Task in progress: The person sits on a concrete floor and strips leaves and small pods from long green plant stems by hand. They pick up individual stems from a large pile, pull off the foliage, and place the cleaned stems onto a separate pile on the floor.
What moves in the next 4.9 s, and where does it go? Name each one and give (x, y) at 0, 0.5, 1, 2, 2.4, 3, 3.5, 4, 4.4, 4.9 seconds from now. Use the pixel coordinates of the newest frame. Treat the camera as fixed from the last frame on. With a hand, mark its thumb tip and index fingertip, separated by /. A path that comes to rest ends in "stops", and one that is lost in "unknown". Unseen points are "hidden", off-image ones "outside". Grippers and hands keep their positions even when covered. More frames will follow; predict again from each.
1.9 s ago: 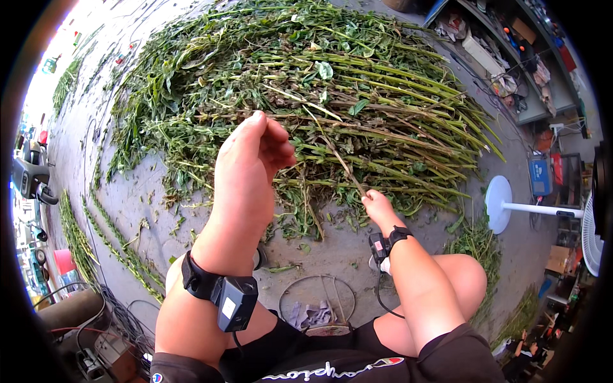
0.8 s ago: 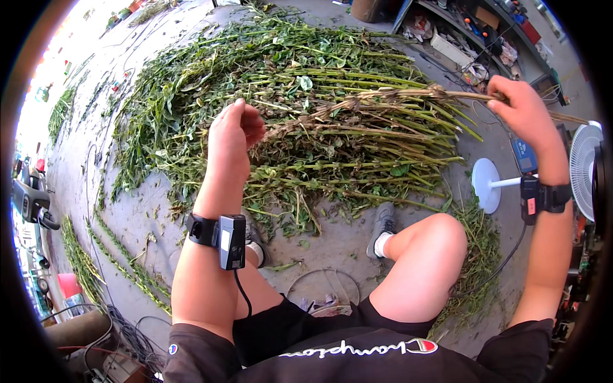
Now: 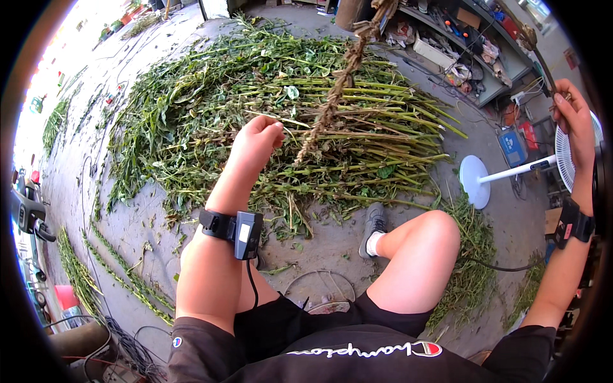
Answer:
dried brown stem with pods: (378, 14) (382, 29) (384, 38) outside (202, 103) (117, 217) (142, 280) (181, 327) (187, 333) (201, 336)
left hand: (279, 124)/(280, 126) (302, 133)/(295, 116) (320, 159)/(320, 157) (210, 102)/(247, 102) (105, 209)/(110, 202) (56, 281)/(60, 271) (198, 315)/(200, 312) (239, 354)/(239, 351) (249, 360)/(252, 358) (281, 368)/(279, 367)

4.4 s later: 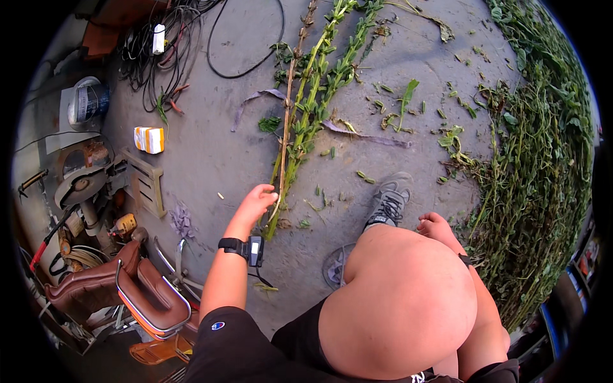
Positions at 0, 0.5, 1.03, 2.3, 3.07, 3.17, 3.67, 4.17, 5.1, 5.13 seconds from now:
dried brown stem with pods: (291, 79) (286, 97) (291, 77) hidden hidden hidden hidden hidden hidden hidden
long green stem with green pods: hidden hidden hidden (470, 235) (463, 255) (463, 257) (505, 320) (519, 373) (536, 333) (536, 327)
left hand: (273, 194)/(271, 189) (259, 221)/(257, 214) (284, 178)/(261, 160) unknown
right hand: (423, 222)/(419, 219) (439, 209)/(435, 208) (426, 225)/(423, 222) (429, 277)/(426, 272) (457, 273)/(461, 268) (458, 273)/(457, 271) (503, 335)/(499, 332) outside (509, 370)/(508, 366) (510, 365)/(509, 362)

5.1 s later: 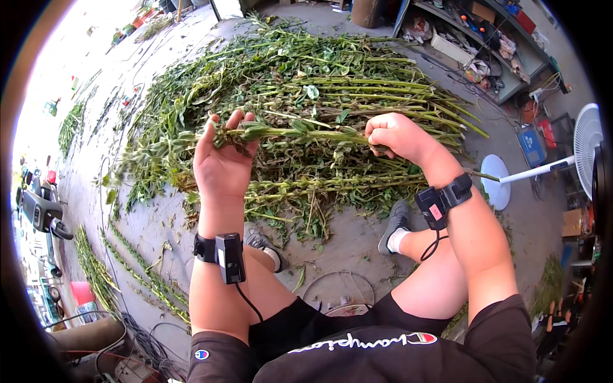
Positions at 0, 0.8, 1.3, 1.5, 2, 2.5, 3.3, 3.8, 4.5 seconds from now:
long green stem with green pods: (306, 132) (314, 134) (317, 137) (323, 148) (337, 159) (322, 146) (319, 166) (312, 161) (316, 170)
left hand: (203, 127)/(215, 117) (229, 118)/(240, 117) (225, 119)/(237, 116) (231, 125)/(244, 120) (245, 131)/(257, 132) (229, 127)/(238, 124) (276, 131)/(277, 124) (252, 129)/(257, 125) (254, 124)/(257, 118)
right hand: (372, 139)/(371, 143) (350, 143)/(340, 146) (362, 141)/(356, 143) (363, 133)/(360, 129) (384, 115)/(375, 112) (341, 205)/(337, 173) (353, 160)/(347, 161) (371, 151)/(366, 149) (406, 128)/(401, 126)

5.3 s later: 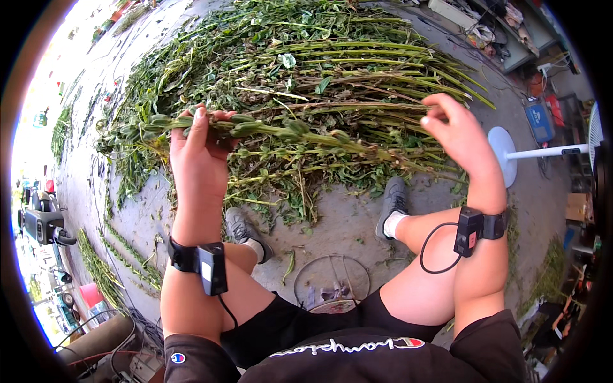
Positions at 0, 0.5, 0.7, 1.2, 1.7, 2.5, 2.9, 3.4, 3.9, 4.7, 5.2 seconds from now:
long green stem with green pods: (297, 134) (302, 90) (326, 86) outside outside outside (268, 115) (272, 123) (265, 120) (261, 108) (275, 116)
left hand: (199, 114)/(205, 105) (268, 118)/(268, 101) (260, 139)/(269, 133) (222, 143)/(209, 124) (241, 118)/(240, 99) (288, 120)/(294, 89) (201, 118)/(222, 100) (250, 118)/(257, 109) (239, 115)/(245, 107) (223, 104)/(233, 100) (233, 112)/(254, 108)
right hand: (425, 124)/(425, 103) (380, 118)/(387, 106) (416, 115)/(422, 104) (490, 103)/(493, 93) (491, 107)/(497, 97) (436, 86)/(438, 86) (365, 141)/(374, 120) (318, 138)/(320, 127) (319, 150)/(316, 126) (322, 141)/(323, 108) (325, 135)/(327, 121)

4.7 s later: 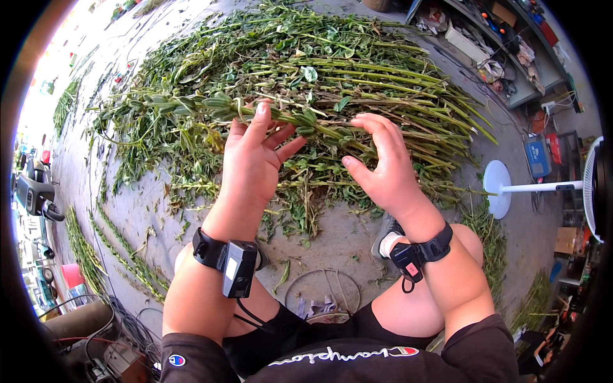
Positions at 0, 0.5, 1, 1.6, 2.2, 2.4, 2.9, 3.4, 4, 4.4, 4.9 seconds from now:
long green stem with green pods: (297, 119) (309, 129) (309, 120) (283, 181) (301, 166) (314, 138) (306, 129) (317, 115) (318, 120) (326, 128) (327, 124)
left hand: (262, 107)/(269, 105) (271, 117)/(288, 117) (281, 143)/(277, 154) (241, 131)/(237, 125) (231, 128)/(230, 112) (252, 149)/(248, 139) (265, 132)/(271, 135) (241, 138)/(235, 128) (257, 152)/(256, 134) (255, 158)/(258, 159) (266, 177)/(269, 160)
right hand: (350, 159)/(357, 129) (352, 154)/(355, 141) (357, 152)/(363, 142) (338, 194)/(339, 182) (375, 186)/(375, 174) (385, 176)/(387, 167) (374, 166)/(379, 157) (385, 151)/(387, 138) (384, 149)/(387, 136) (395, 148)/(397, 136) (401, 141)/(404, 131)

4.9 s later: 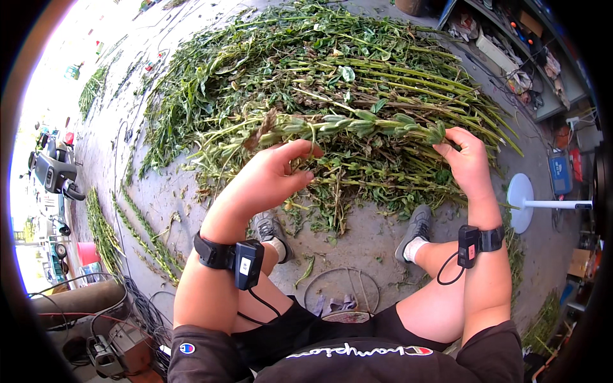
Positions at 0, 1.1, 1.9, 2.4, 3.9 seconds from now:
long green stem with green pods: (369, 124) (367, 135) (372, 141) (362, 126) (414, 63)
left hand: (308, 170)/(312, 154) (276, 137)/(256, 147) (188, 127)/(188, 151) (142, 159)/(151, 170) (279, 166)/(264, 167)
right hand: (437, 146)/(440, 137) (433, 159)/(436, 146) (453, 162)/(459, 154) (486, 155)/(487, 146) (478, 131)/(480, 124)

